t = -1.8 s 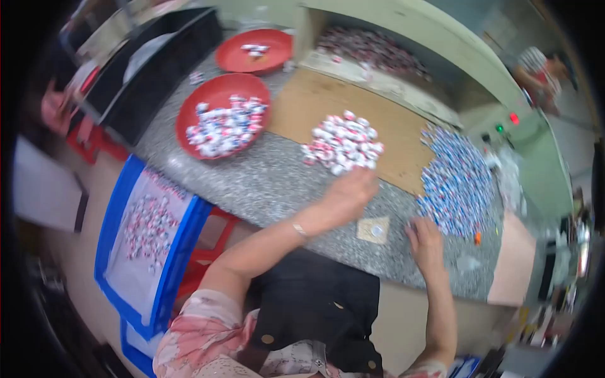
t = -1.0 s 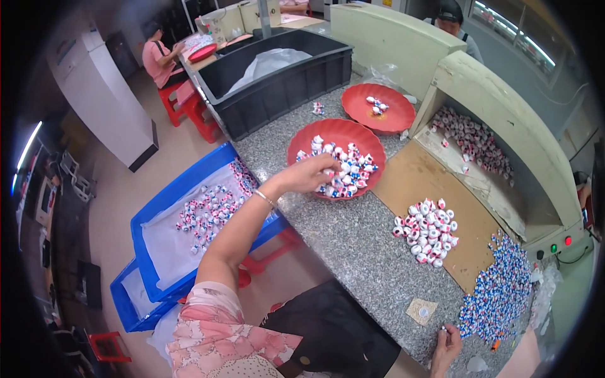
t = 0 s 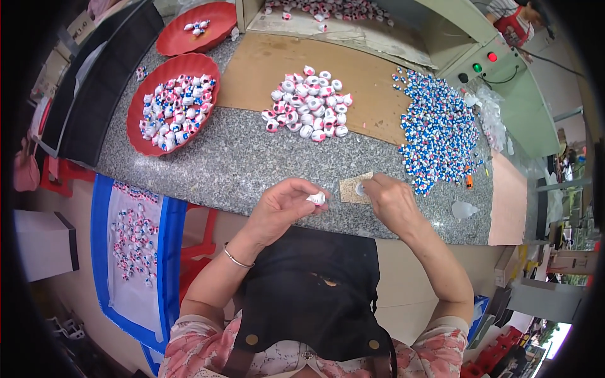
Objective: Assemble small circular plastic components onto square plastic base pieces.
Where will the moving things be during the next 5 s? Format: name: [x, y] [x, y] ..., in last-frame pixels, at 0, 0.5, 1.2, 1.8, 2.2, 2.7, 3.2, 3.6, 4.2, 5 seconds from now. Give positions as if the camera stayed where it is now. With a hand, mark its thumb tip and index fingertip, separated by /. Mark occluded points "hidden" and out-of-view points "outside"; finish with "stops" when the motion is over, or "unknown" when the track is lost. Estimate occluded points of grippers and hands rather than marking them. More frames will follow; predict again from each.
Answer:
white and pink plastic toy head: [318, 198] [335, 190] [352, 206] [279, 173] hidden hidden hidden hidden hidden hidden
small blue plastic toy body: hidden hidden [362, 205] [288, 173] hidden hidden hidden hidden hidden hidden
white and pink plastic toy head: hidden hidden hidden hidden hidden hidden [322, 193] [327, 198] [342, 191] [342, 211]
small blue plastic toy body: hidden hidden hidden hidden hidden [386, 201] [386, 204] [366, 189] [367, 187] [349, 211]
left hand: [310, 206]/[319, 187] [335, 202]/[339, 181] [351, 208]/[361, 199] [277, 176]/[285, 165] [173, 133]/[170, 112] [327, 133]/[324, 120] [318, 199]/[327, 178] [326, 208]/[335, 188] [340, 201]/[345, 183] [339, 211]/[349, 205]
right hand: [372, 192]/[369, 189] [368, 192]/[365, 189] [365, 207]/[362, 203] [392, 187]/[390, 181] [408, 174]/[404, 170] [387, 207]/[387, 200] [388, 209]/[387, 200] [372, 194]/[369, 186] [369, 191]/[368, 185] [348, 219]/[346, 208]

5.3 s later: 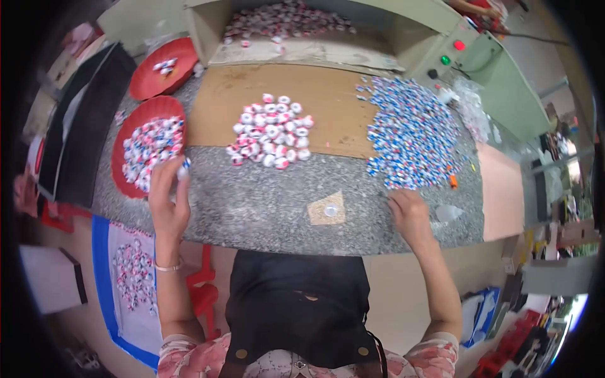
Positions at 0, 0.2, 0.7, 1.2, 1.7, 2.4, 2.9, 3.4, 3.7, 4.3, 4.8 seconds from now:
white and pink plastic toy head: hidden hidden hidden [303, 188] [294, 228] [325, 225] [324, 235] [171, 167] hidden hidden hidden
small blue plastic toy body: hidden hidden hidden [370, 211] [336, 208] [335, 222] [331, 235] [174, 160] hidden hidden hidden
small blue plastic toy body: hidden hidden hidden hidden hidden hidden hidden hidden hidden [357, 219] [344, 210]
left hand: [182, 177]/[180, 159] [157, 161]/[149, 145] [298, 158]/[305, 156] [305, 197]/[312, 181] [295, 240]/[301, 218] [321, 232]/[326, 215] [322, 239]/[336, 229] [174, 171]/[170, 152] [211, 173]/[207, 155] [280, 175]/[290, 164] [282, 233]/[286, 219]
right hand: [393, 204]/[392, 196] [395, 199]/[392, 191] [367, 219]/[361, 213] [374, 220]/[371, 212] [344, 211]/[341, 206] [339, 224]/[335, 218] [334, 239]/[331, 232] [398, 203]/[400, 196] [399, 197]/[396, 191] [362, 222]/[360, 215] [352, 214]/[349, 208]

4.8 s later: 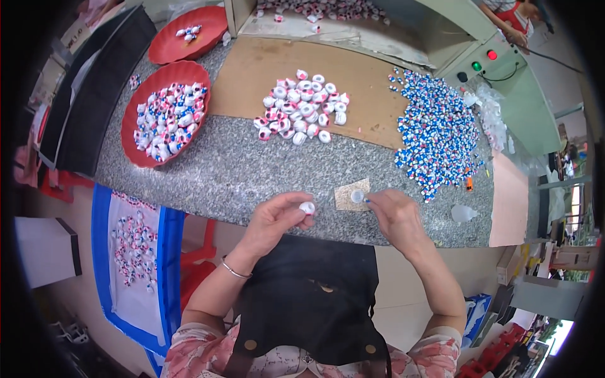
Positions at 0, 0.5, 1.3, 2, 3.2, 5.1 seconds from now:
white and pink plastic toy head: [307, 208] [320, 201] [345, 214] [252, 180] hidden hidden
small blue plastic toy body: [366, 199] [362, 204] [355, 211] [259, 176] hidden hidden
white and pink plastic toy head: hidden hidden hidden hidden [288, 145] [322, 198]
left hand: [302, 217]/[307, 202] [320, 213]/[322, 192] [342, 222]/[351, 205] [251, 186]/[259, 171] [280, 146]/[289, 137] [322, 212]/[325, 190]
right hand: [373, 204]/[372, 198] [366, 202]/[360, 196] [358, 214]/[355, 208] [413, 200]/[412, 194] [387, 215]/[385, 207] [363, 204]/[361, 200]

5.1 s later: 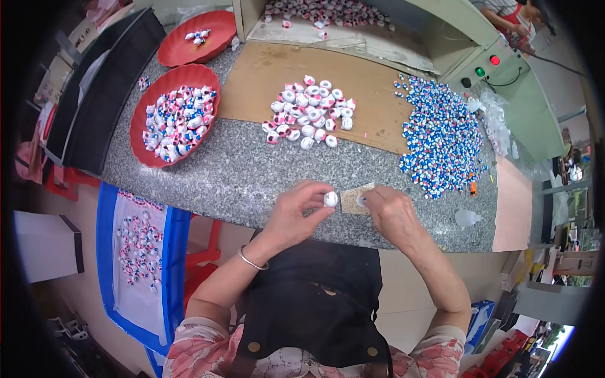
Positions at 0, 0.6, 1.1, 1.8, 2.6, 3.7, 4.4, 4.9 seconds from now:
white and pink plastic toy head: [330, 198] [352, 223] [321, 205] hidden hidden hidden hidden hidden
small blue plastic toy body: [364, 199] [361, 224] [331, 205] hidden hidden hidden hidden hidden
white and pink plastic toy head: hidden hidden hidden hidden [298, 163] [350, 211] [352, 216] [256, 167]
small blue plastic toy body: hidden hidden hidden hidden [380, 211] [360, 209] [359, 216] [263, 162]
left hand: [330, 211]/[333, 191] [351, 227]/[363, 214] [316, 208]/[326, 196] [254, 150]/[253, 134] [298, 174]/[308, 152] [344, 215]/[351, 200] [348, 215]/[362, 210] [257, 176]/[259, 156]
right hand: [370, 205]/[368, 201] [364, 226]/[363, 219] [373, 214]/[371, 204] [407, 188]/[404, 180] [382, 214]/[383, 208] [364, 214]/[360, 209] [362, 219]/[357, 209] [408, 206]/[408, 197]

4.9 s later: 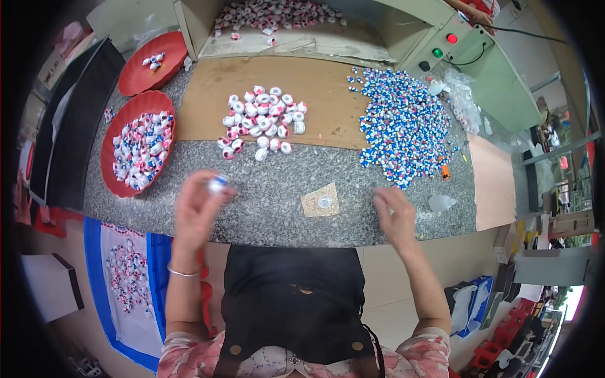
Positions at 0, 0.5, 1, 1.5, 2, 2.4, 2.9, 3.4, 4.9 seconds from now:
white and pink plastic toy head: hidden hidden [239, 160] [302, 215] [291, 214] [300, 210] [319, 228] [270, 206] hidden
small blue plastic toy body: hidden hidden hidden [366, 194] [347, 196] [330, 198] [327, 226] [279, 204] hidden
left hand: [218, 194]/[216, 175] [212, 172]/[206, 160] [241, 169]/[239, 155] [295, 218]/[304, 202] [291, 227]/[293, 205] [303, 222]/[303, 203] [317, 229]/[328, 217] [269, 212]/[275, 200] [283, 228]/[289, 211]
right hand: [376, 200]/[374, 192] [367, 166]/[366, 161] [365, 201]/[363, 194] [367, 197]/[366, 191] [334, 202]/[330, 198] [333, 203]/[330, 198] [330, 227]/[326, 222] [332, 206]/[327, 196] [351, 208]/[348, 202]

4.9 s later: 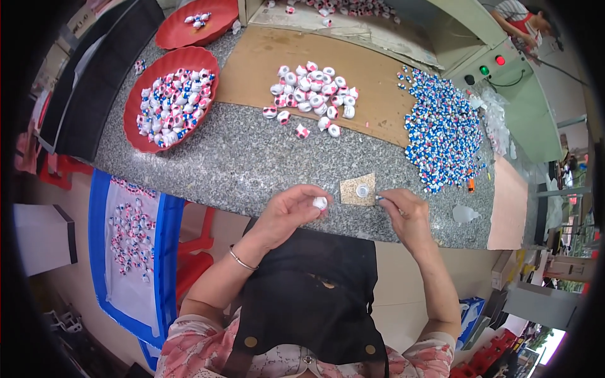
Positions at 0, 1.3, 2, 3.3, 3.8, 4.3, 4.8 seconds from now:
white and pink plastic toy head: [320, 202] [353, 218] hidden hidden hidden hidden hidden
small blue plastic toy body: [379, 198] [360, 219] hidden hidden hidden hidden hidden
white and pink plastic toy head: [302, 130] [302, 130] [302, 130] [328, 190] [330, 198] [331, 194] [343, 197]
small blue plastic toy body: hidden hidden [404, 152] [393, 172] [393, 199] [364, 189] [368, 188]
left hand: [317, 210]/[325, 193] [349, 219]/[361, 213] [182, 126]/[175, 103] [324, 198]/[333, 180] [325, 205]/[334, 186] [327, 205]/[332, 183] [340, 208]/[345, 190]
right hand: [384, 201]/[383, 195] [360, 225]/[361, 217] [406, 157]/[407, 147] [396, 180]/[392, 172] [396, 202]/[394, 195] [368, 192]/[367, 187] [369, 194]/[369, 186]

